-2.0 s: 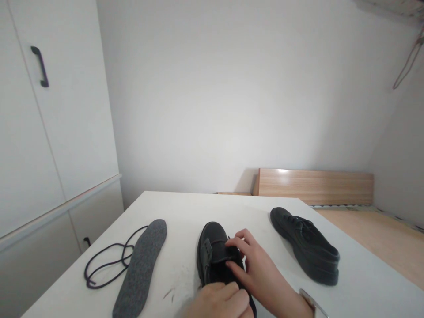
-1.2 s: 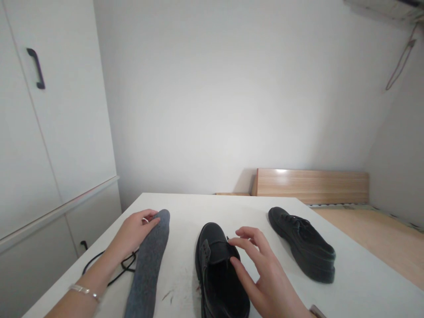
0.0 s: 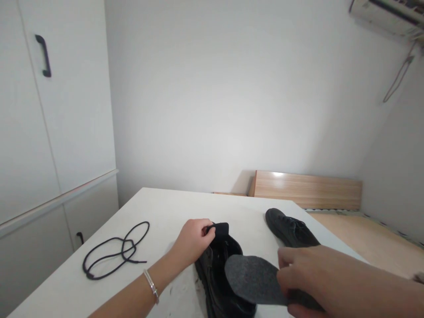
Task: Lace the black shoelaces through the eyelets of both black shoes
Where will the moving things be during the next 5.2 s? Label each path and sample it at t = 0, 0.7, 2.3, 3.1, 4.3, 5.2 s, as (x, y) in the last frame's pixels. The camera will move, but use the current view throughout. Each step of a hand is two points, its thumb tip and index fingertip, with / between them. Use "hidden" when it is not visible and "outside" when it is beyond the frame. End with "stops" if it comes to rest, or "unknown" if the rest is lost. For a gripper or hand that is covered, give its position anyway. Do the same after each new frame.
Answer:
black shoelace: (119, 252) (119, 252) (119, 252) (105, 253) (153, 275) (211, 212)
right hand: (298, 298)/(296, 311) (222, 261)/(218, 263) (202, 239)/(194, 248) (157, 231)/(155, 230) (270, 181)/(268, 190) (277, 200)/(273, 201)

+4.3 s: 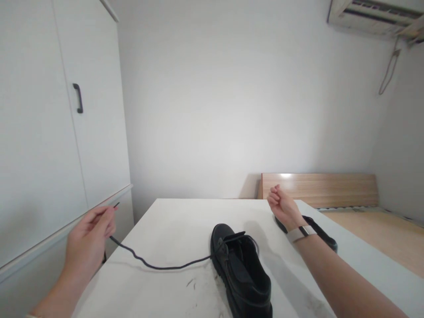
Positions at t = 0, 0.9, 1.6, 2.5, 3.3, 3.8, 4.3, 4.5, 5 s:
black shoelace: (179, 267) (223, 213) (219, 225) (220, 228) (221, 230) (221, 230) (221, 230) (221, 230) (226, 233)
left hand: (119, 207)/(116, 211) (207, 218)/(200, 227) (213, 238)/(213, 242) (212, 246)/(215, 249) (212, 239)/(211, 245) (212, 243)/(210, 250) unknown
right hand: (271, 181)/(270, 190) (279, 198)/(276, 199) (250, 218)/(245, 221) (240, 232)/(243, 242) (238, 242)/(244, 249) (238, 242)/(244, 249) (239, 242)/(246, 250) (241, 243)/(243, 249) (239, 239)/(232, 243)

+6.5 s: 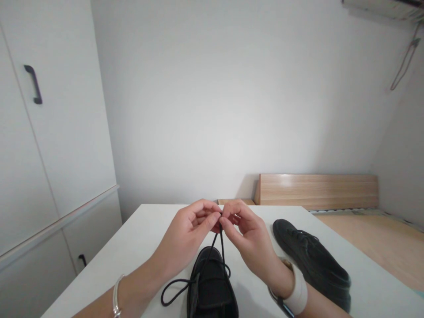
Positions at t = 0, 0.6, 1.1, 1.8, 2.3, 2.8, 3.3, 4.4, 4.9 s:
black shoelace: (213, 258) (215, 253) (212, 268) (212, 272) (212, 273) (212, 274) (213, 275) (214, 275) (215, 280)
left hand: (222, 215)/(223, 214) (215, 213)/(214, 211) (103, 207)/(107, 203) (199, 260)/(190, 275) (138, 235)/(138, 242) (136, 257)/(137, 252) (192, 288)/(193, 297) (195, 292)/(207, 293) (202, 282)/(210, 291)
right hand: (221, 217)/(222, 222) (238, 204)/(240, 205) (320, 220)/(319, 220) (233, 274)/(238, 283) (284, 249)/(281, 248) (281, 261)/(275, 257) (237, 284)/(233, 291) unknown

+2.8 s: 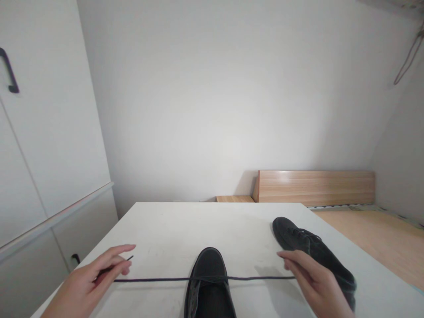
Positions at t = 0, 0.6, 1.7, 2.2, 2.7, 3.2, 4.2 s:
black shoelace: (209, 278) (211, 279) (212, 280) (213, 286) (216, 302) (222, 299) (208, 283)
left hand: (127, 262)/(129, 254) (188, 293)/(189, 303) (190, 299)/(204, 299) (198, 289)/(208, 299) (203, 227)/(207, 227) (235, 249)/(234, 249) (139, 282)/(139, 279)
right hand: (284, 264)/(277, 259) (236, 289)/(232, 297) unknown

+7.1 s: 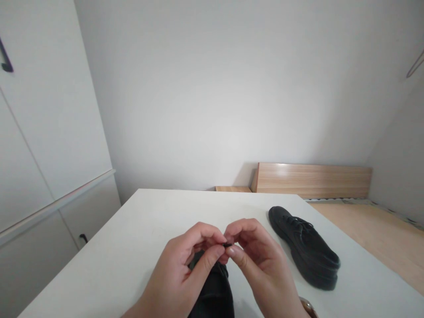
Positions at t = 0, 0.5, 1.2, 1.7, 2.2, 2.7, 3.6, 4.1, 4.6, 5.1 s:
black shoelace: (221, 268) (208, 267) (211, 268) (212, 269) (212, 269) (222, 265) (218, 267) (226, 268) (223, 267) (223, 276)
left hand: (222, 245)/(225, 247) (171, 231)/(174, 236) (189, 283)/(197, 293) unknown
right hand: (225, 243)/(225, 240) (275, 242)/(269, 243) (235, 282)/(229, 288) unknown

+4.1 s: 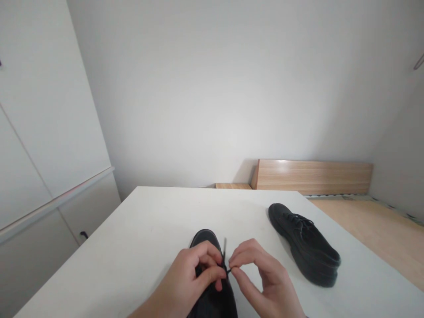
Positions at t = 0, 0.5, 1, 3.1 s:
black leather shoe: (215, 288) (215, 288) (215, 288) (213, 273)
black shoelace: (224, 267) (220, 265) (221, 274) (214, 269)
left hand: (225, 266)/(220, 275) (218, 264)/(218, 280) (208, 290)/(215, 283) (198, 290)/(205, 252)
right hand: (235, 267)/(232, 272) (229, 271)/(225, 274) (229, 300)/(227, 298) (234, 289)/(226, 272)

